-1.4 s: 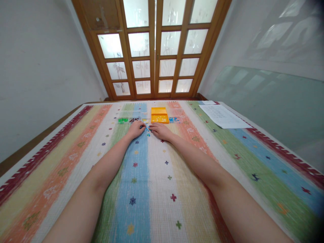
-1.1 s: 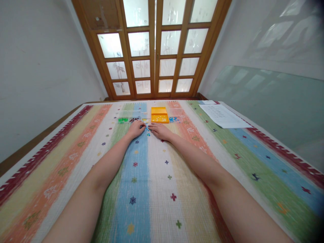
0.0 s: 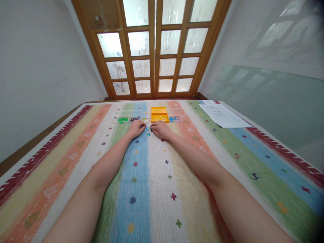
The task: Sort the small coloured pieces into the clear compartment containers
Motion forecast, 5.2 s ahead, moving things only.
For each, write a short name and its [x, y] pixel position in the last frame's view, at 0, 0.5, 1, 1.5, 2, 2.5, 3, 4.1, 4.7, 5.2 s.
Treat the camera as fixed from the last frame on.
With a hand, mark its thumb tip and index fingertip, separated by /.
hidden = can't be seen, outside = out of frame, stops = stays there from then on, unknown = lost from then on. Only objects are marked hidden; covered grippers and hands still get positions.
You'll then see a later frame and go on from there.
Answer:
small blue piece: [148, 134] [148, 134] [148, 134] [148, 134] [148, 134] [149, 134] [149, 133] [150, 132] [157, 122] [165, 117]
left hand: [145, 127]/[146, 128] [145, 127]/[146, 128] [145, 127]/[146, 128] [145, 127]/[146, 128] [145, 127]/[146, 128] [145, 127]/[146, 128] [145, 127]/[146, 128] [145, 127]/[146, 128] [146, 131]/[149, 131] [148, 134]/[149, 134]
right hand: [152, 130]/[149, 130] [165, 118]/[162, 118] [159, 122]/[157, 122] [150, 131]/[146, 130] [159, 120]/[156, 117] [150, 133]/[149, 132] [152, 133]/[148, 134] [151, 133]/[149, 134] [158, 124]/[157, 124] [166, 118]/[164, 117]

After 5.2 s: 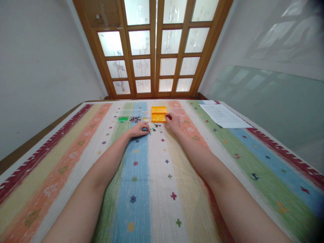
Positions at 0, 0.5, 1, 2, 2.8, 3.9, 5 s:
small green piece: [149, 132] [146, 124] [131, 116] [126, 115] hidden hidden hidden
left hand: [149, 134]/[150, 133] [147, 126]/[147, 126] [131, 116]/[131, 115] [127, 117]/[129, 114] [140, 123]/[144, 122] stops
right hand: [167, 117]/[165, 116] [167, 118]/[164, 115] [165, 119]/[162, 117] [151, 131]/[148, 132] [150, 131]/[148, 133] unknown

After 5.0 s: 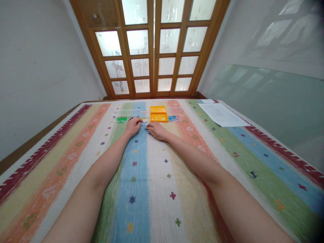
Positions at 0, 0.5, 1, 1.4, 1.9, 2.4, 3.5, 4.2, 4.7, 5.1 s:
small blue piece: [147, 129] [159, 116] hidden hidden hidden hidden hidden hidden hidden hidden
left hand: [140, 123]/[143, 123] [140, 123]/[143, 123] [140, 123]/[143, 123] [140, 123]/[143, 123] [140, 123]/[143, 123] [140, 123]/[143, 124] [151, 131]/[153, 132] stops
right hand: [148, 131]/[145, 130] [160, 118]/[157, 117] unknown

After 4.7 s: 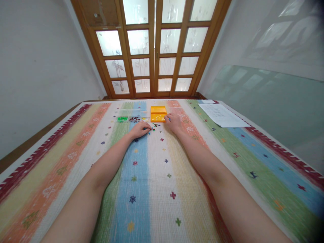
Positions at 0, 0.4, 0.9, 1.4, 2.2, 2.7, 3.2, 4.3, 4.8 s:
small green piece: [150, 129] [150, 129] [147, 124] [125, 115] hidden hidden hidden hidden hidden
left hand: [150, 130]/[153, 131] [150, 130]/[152, 130] [147, 126]/[148, 125] [126, 116]/[127, 116] [122, 116]/[122, 114] [127, 117]/[130, 116] [147, 126]/[149, 127] [152, 130]/[155, 132] [137, 119]/[140, 119]
right hand: [166, 117]/[165, 120] [165, 117]/[164, 120] [164, 118]/[164, 121] [162, 119]/[162, 123] [147, 134]/[143, 132] [156, 122]/[151, 119] [169, 115]/[167, 114] [164, 118]/[162, 118] [161, 121]/[159, 122]

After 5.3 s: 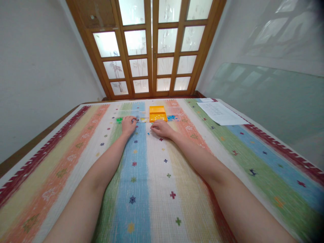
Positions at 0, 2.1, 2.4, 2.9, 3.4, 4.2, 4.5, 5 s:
small green piece: hidden hidden hidden [152, 130] [153, 130] [128, 116] [120, 116] hidden
left hand: [135, 121]/[137, 120] [153, 133]/[156, 134] [153, 133]/[156, 134] [151, 132]/[154, 132] [152, 132]/[154, 133] [128, 117]/[129, 116] [120, 117]/[121, 116] [122, 118]/[123, 117]
right hand: [152, 129]/[151, 131] [170, 114]/[169, 117] [170, 114]/[168, 117] [168, 114]/[166, 116] [166, 115]/[164, 118] [154, 128]/[152, 129] [153, 134]/[150, 135] [152, 132]/[151, 134]

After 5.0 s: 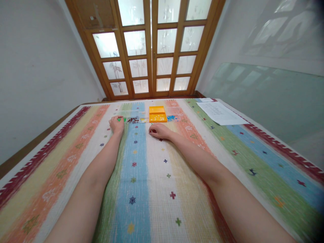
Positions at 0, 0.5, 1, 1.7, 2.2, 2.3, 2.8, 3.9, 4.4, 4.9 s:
small blue piece: [150, 132] [168, 116] [172, 115] hidden hidden hidden hidden hidden hidden hidden
small blue piece: hidden [151, 128] [151, 128] [151, 128] [151, 128] [151, 128] [151, 128] [168, 115] [171, 115] [171, 115]
left hand: [122, 119]/[123, 118] [126, 118]/[128, 118] [131, 119]/[133, 119] [144, 126]/[145, 126] [145, 127]/[146, 127] [144, 126]/[146, 127] [145, 127]/[146, 127] [151, 132]/[154, 133] [151, 131]/[156, 132] [151, 131]/[156, 131]
right hand: [152, 133]/[150, 134] [169, 117]/[168, 117] [174, 115]/[172, 115] [169, 117]/[167, 117] [158, 123]/[156, 124] [155, 125]/[153, 125] [152, 129]/[151, 129] [170, 116]/[168, 116] [174, 116]/[171, 116] [173, 116]/[171, 115]

